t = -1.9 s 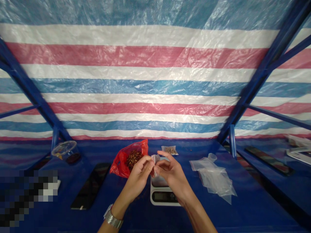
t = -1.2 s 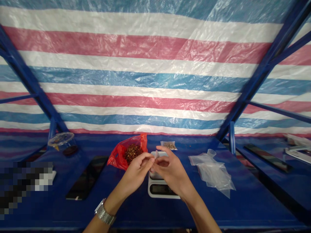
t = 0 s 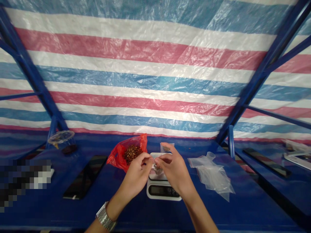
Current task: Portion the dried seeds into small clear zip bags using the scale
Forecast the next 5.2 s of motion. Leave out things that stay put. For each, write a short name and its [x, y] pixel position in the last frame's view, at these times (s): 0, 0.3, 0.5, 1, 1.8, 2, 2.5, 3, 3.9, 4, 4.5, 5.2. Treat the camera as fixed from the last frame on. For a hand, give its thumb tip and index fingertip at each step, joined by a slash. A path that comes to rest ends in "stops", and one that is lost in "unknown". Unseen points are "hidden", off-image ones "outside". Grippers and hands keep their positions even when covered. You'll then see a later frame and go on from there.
small clear zip bag: [155, 166] [148, 157] [146, 152] [137, 148] [138, 140] [138, 141] [136, 142] [139, 142] [195, 154] stops
small clear zip bag: [167, 147] [167, 147] [167, 147] [167, 147] [167, 147] [167, 147] [167, 147] [167, 147] [167, 147] [166, 148] [156, 152] [148, 159]
left hand: [156, 158]/[155, 164] [145, 149]/[147, 154] [139, 145]/[140, 147] [129, 148]/[126, 137] [135, 150]/[134, 136] [135, 149]/[134, 135] [134, 148]/[134, 134] [131, 147]/[135, 136] [136, 149]/[139, 138] [137, 150]/[142, 140] [152, 151]/[153, 158] [149, 154]/[145, 163]
right hand: [155, 159]/[160, 145] [148, 163]/[152, 150] [150, 150]/[155, 143] [138, 143]/[144, 138] [139, 141]/[140, 133] [139, 141]/[140, 134] [138, 142]/[136, 137] [143, 146]/[143, 139] [175, 146]/[173, 141] [170, 147]/[171, 143] [161, 150]/[161, 144] [147, 157]/[147, 163]

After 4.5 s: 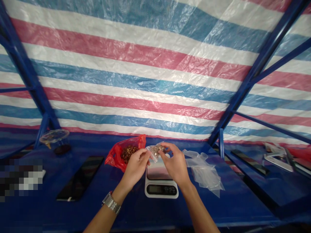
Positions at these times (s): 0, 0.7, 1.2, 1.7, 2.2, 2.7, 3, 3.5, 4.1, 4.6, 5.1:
small clear zip bag: [155, 151] [149, 158] [137, 146] [137, 144] [136, 142] [135, 142] [153, 141] [180, 157] [183, 158] stops
left hand: [152, 151]/[152, 157] [150, 153]/[145, 162] [132, 142]/[130, 149] [136, 152]/[132, 137] [137, 148]/[138, 141] [133, 146]/[135, 142] [138, 148]/[137, 134] [121, 153]/[114, 152] [112, 152]/[118, 147] [112, 158]/[117, 147] [129, 152]/[133, 147]
right hand: [160, 150]/[160, 144] [148, 156]/[147, 162] [148, 144]/[146, 147] [138, 144]/[139, 141] [141, 142]/[140, 136] [142, 143]/[139, 139] [162, 141]/[162, 137] [184, 149]/[185, 143] [147, 145]/[141, 139] [150, 152]/[144, 143] [205, 152]/[203, 148]

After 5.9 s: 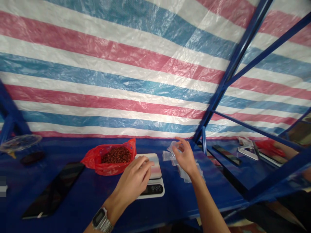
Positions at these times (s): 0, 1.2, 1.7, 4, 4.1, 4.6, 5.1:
small clear zip bag: [169, 156] [140, 160] [75, 157] hidden [88, 153] [111, 148] [124, 152]
small clear plastic scoop cup: [174, 147] [146, 164] [126, 147] [119, 154] [120, 154] [120, 142] [127, 146]
left hand: [149, 167]/[155, 167] [144, 163]/[141, 148] [85, 145]/[86, 147] unknown
right hand: [172, 146]/[175, 138] [146, 156]/[137, 154] [123, 152]/[128, 138] [124, 156]/[117, 153] [124, 154]/[118, 152] [124, 144]/[122, 140] [134, 148]/[127, 143]

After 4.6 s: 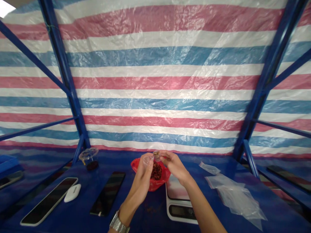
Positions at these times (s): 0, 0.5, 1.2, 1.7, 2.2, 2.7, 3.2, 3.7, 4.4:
small clear zip bag: [148, 161] [158, 165] [147, 163] [132, 171] [136, 172] [133, 177] [128, 179] [129, 181] [155, 175]
red plastic bag of dried seeds: [155, 173] [155, 173] [155, 173] [155, 173] [152, 170] [150, 172] [146, 173] [148, 173] [150, 172]
small clear plastic scoop cup: [157, 155] [163, 159] [156, 156] [156, 170] [154, 172] [152, 174] [150, 175] [149, 179] [162, 159]
left hand: [151, 160]/[153, 156] [166, 164]/[163, 158] [155, 160]/[155, 159] [145, 170]/[135, 172] [151, 173]/[146, 173] [141, 182]/[139, 177] [138, 185]/[137, 181] [140, 181]/[139, 179] [157, 160]/[157, 166]
right hand: [158, 157]/[155, 153] [167, 161]/[161, 156] [161, 160]/[152, 153] [160, 175]/[153, 172] [154, 181]/[146, 175] [157, 180]/[151, 173] [154, 181]/[147, 175] [151, 183]/[145, 175] [163, 162]/[162, 157]

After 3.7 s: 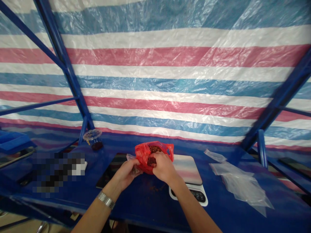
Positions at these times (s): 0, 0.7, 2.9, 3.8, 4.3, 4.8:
small clear zip bag: [132, 162] [159, 159] [137, 154] [152, 151] [159, 150] [161, 151]
small clear plastic scoop cup: [152, 161] [167, 143] [151, 156] [163, 141] [166, 147] [161, 148]
left hand: [143, 163]/[142, 161] [162, 144]/[161, 150] [148, 154]/[146, 154] [158, 147]/[155, 149] [164, 148]/[162, 150] unknown
right hand: [154, 165]/[148, 158] [167, 147]/[167, 141] [154, 160]/[148, 153] [166, 143]/[162, 139] [170, 152]/[164, 144] [166, 153]/[157, 146]

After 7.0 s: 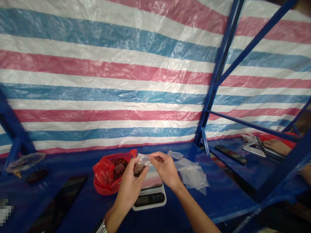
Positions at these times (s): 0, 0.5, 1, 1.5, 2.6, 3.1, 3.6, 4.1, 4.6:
small clear zip bag: [142, 164] [143, 172] [145, 173] [143, 173] [143, 173] [145, 174] [145, 174] [146, 172] [149, 174]
left hand: [146, 166]/[143, 161] [144, 167]/[145, 167] [144, 168]/[145, 170] [146, 168]/[147, 171] [144, 165]/[144, 169] [146, 166]/[145, 170] [145, 167]/[146, 167] [138, 163]/[136, 161] [131, 163]/[130, 160]
right hand: [148, 157]/[148, 158] [147, 163]/[146, 165] [148, 163]/[147, 166] [147, 162]/[145, 165] [146, 165]/[147, 158] [147, 165]/[148, 158] [146, 166]/[148, 157] [147, 165]/[148, 159] [167, 150]/[164, 148]

